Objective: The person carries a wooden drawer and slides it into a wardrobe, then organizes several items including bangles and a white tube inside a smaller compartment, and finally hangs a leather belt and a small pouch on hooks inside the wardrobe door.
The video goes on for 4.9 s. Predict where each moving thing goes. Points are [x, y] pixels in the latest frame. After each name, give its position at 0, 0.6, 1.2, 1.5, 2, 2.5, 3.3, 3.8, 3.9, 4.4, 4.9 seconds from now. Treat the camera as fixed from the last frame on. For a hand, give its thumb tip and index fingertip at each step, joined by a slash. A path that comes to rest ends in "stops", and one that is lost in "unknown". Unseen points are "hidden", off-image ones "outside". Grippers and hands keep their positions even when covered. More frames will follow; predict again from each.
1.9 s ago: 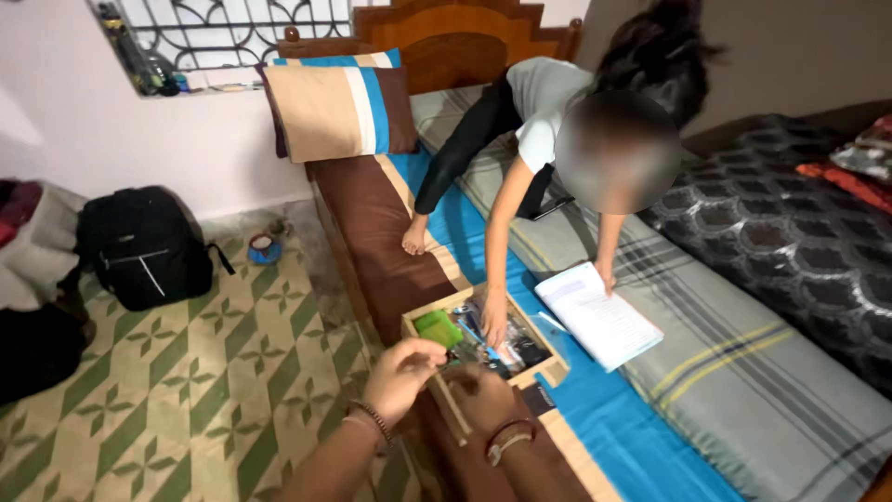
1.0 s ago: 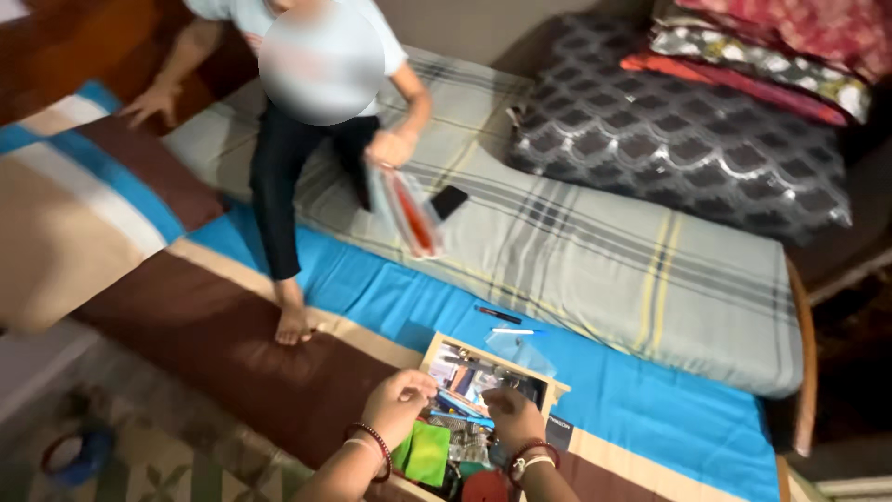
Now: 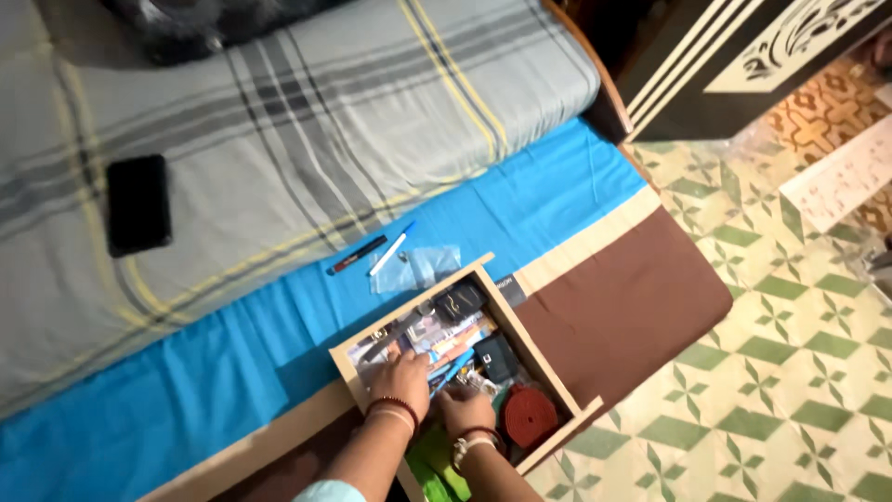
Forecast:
wooden drawer: [460, 383] [460, 383] [454, 396] [454, 390] [456, 390] [456, 388] [593, 351] [769, 373] [784, 384] outside outside
pink and blue pens: [449, 363] [449, 336] [379, 259] [379, 259] [379, 259] [379, 259] [379, 259] hidden hidden hidden hidden
left hand: [419, 370]/[424, 363] [426, 352]/[420, 344] [394, 351]/[389, 327] [378, 329]/[382, 322] [375, 337]/[379, 336] [368, 385]/[371, 356] [572, 394]/[575, 382] outside outside outside outside
right hand: [441, 394]/[445, 394] [443, 364]/[446, 374] [470, 408]/[474, 410] [508, 419]/[518, 431] [499, 455]/[516, 441] [520, 457]/[530, 442] outside outside outside outside outside

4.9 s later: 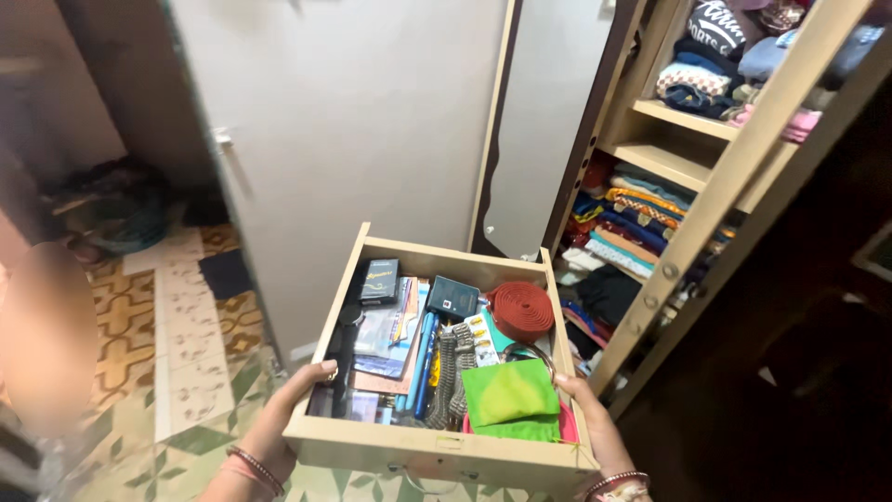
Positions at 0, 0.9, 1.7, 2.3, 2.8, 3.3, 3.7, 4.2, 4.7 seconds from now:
wooden drawer: [443, 363] [527, 142] [596, 124] [603, 107] [604, 105] [602, 106] [598, 105] [593, 77] [603, 101]
left hand: [323, 366]/[345, 371] [471, 174]/[478, 188] [543, 155]/[548, 171] [560, 141]/[566, 157] [570, 129]/[576, 148] [567, 150]/[574, 147] [573, 153]/[562, 150] [571, 187]/[589, 153] [582, 178]/[612, 152]
right hand: [563, 375]/[536, 373] [621, 239]/[606, 247] [688, 222]/[670, 228] [697, 198]/[689, 206] [701, 188]/[693, 196] [712, 207]/[702, 213] [656, 195]/[678, 203] [610, 172]/[636, 149] [613, 191]/[637, 158]

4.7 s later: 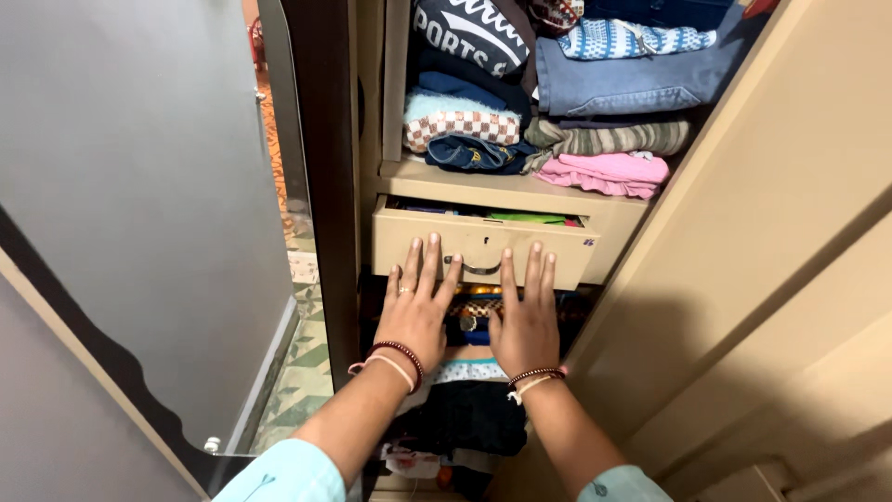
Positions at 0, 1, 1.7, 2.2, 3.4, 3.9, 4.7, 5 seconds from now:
wooden drawer: [482, 244] [459, 192] [459, 192] [459, 192] hidden hidden hidden hidden
mirrored wardrobe door: [195, 230] [195, 230] [226, 196] [207, 212] [74, 297] stops
bunch of colourful hairbands: hidden hidden hidden [244, 323] [244, 323] [216, 311] [161, 357] [153, 359]
left hand: [433, 322]/[457, 254] [420, 312]/[427, 267] [355, 355]/[349, 343] [234, 382]/[223, 364] [231, 449]/[174, 427] [233, 413]/[182, 401] [187, 430]/[176, 429] [166, 443]/[160, 429]
right hand: [493, 312]/[508, 249] [455, 297]/[475, 246] [349, 340]/[337, 337] [238, 427]/[221, 395] [312, 374]/[292, 362] [286, 362]/[259, 350] [256, 383]/[242, 367] [255, 388]/[239, 368]

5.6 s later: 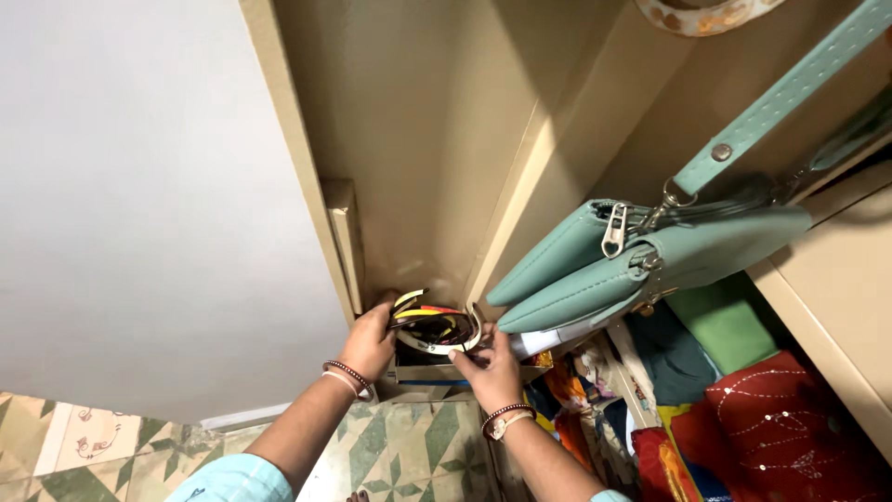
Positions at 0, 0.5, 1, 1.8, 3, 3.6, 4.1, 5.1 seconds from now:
bunch of colourful hairbands: [435, 325] [439, 325] [476, 325] [562, 362] [580, 388] [583, 392] [577, 398] [552, 381]
left hand: [394, 327]/[396, 305] [407, 322]/[411, 306] [435, 328]/[439, 290] [411, 353]/[428, 340] [448, 378]/[441, 372] [444, 386]/[444, 380] [440, 366]/[439, 368] [424, 336]/[429, 328]
right hand: [451, 353]/[477, 326] [458, 338]/[470, 323] [496, 326]/[496, 319] [573, 352]/[582, 345] [580, 376]/[588, 364] [581, 380]/[587, 371] [576, 385]/[583, 370] [553, 384]/[548, 379]

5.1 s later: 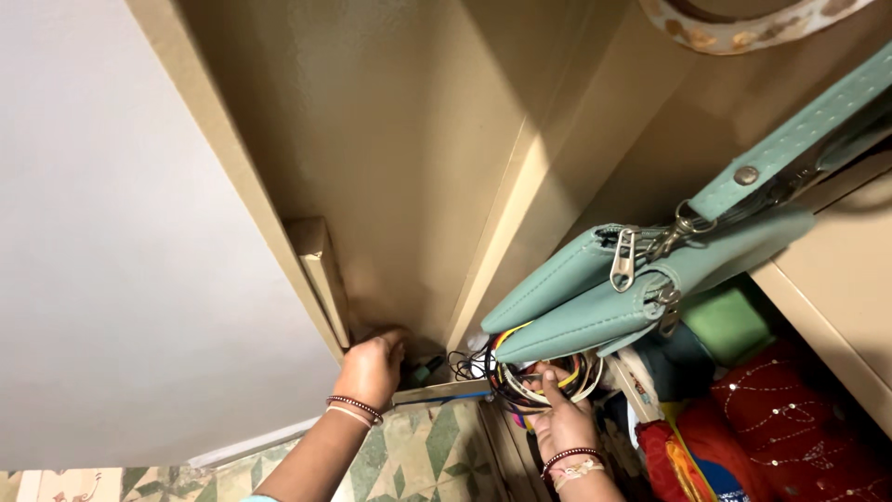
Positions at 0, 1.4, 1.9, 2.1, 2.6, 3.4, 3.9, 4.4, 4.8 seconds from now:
bunch of colourful hairbands: [544, 374] [436, 365] [445, 402] [465, 436] [473, 433] stops
white rolled paper tube: [485, 359] [485, 359] [485, 359] [485, 359] [538, 353] [470, 395] [442, 387] [437, 383] [447, 382]
red cloth with gold fringe: hidden hidden hidden hidden hidden [505, 363] [505, 363] [537, 359] [523, 379]
left hand: [401, 344]/[407, 334] [412, 381]/[368, 335] [420, 419]/[425, 350] [435, 429]/[464, 386] [460, 439]/[485, 424] [451, 446]/[440, 402] [426, 427]/[424, 374] [424, 423]/[422, 374] [449, 429]/[447, 381]
right hand: [548, 373]/[541, 369] [466, 372]/[479, 341] [459, 393]/[467, 344] [513, 394]/[534, 357] [543, 339]/[555, 322] [555, 375]/[551, 368] [511, 372]/[526, 357] [556, 342]/[560, 332] [551, 374]/[557, 364]

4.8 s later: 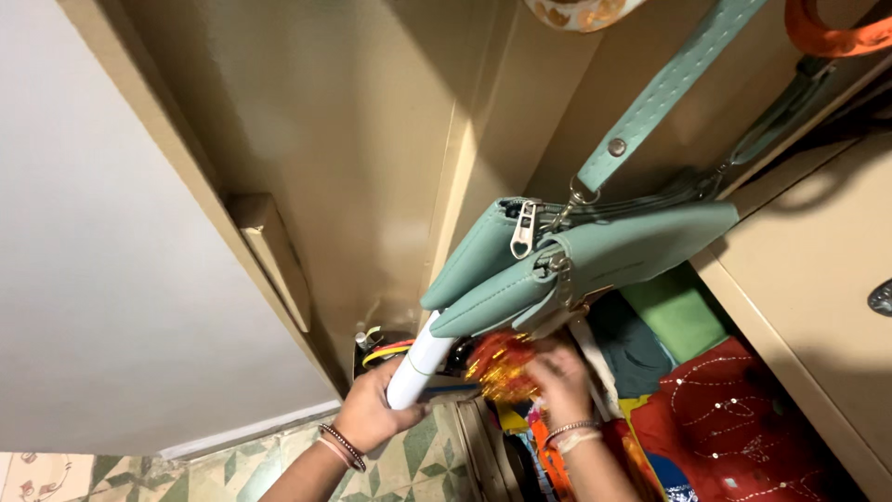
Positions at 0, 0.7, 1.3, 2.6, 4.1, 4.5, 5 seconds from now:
white rolled paper tube: [420, 363] [377, 348] [374, 352] [385, 352] [388, 356] stops
red cloth with gold fringe: [502, 367] [407, 383] [402, 389] [407, 389] [407, 390] [407, 382] [409, 382]
left hand: [425, 411]/[424, 366] [391, 393]/[372, 344] [385, 401]/[366, 371] [386, 399]/[373, 353] [385, 401]/[367, 372] [385, 396]/[371, 352] [387, 394]/[374, 350]
right hand: [530, 362]/[536, 353] [522, 349]/[532, 333] [511, 323]/[514, 330] [542, 350]/[545, 345] [499, 354]/[501, 349] [534, 332]/[537, 327] [532, 334]/[537, 323]

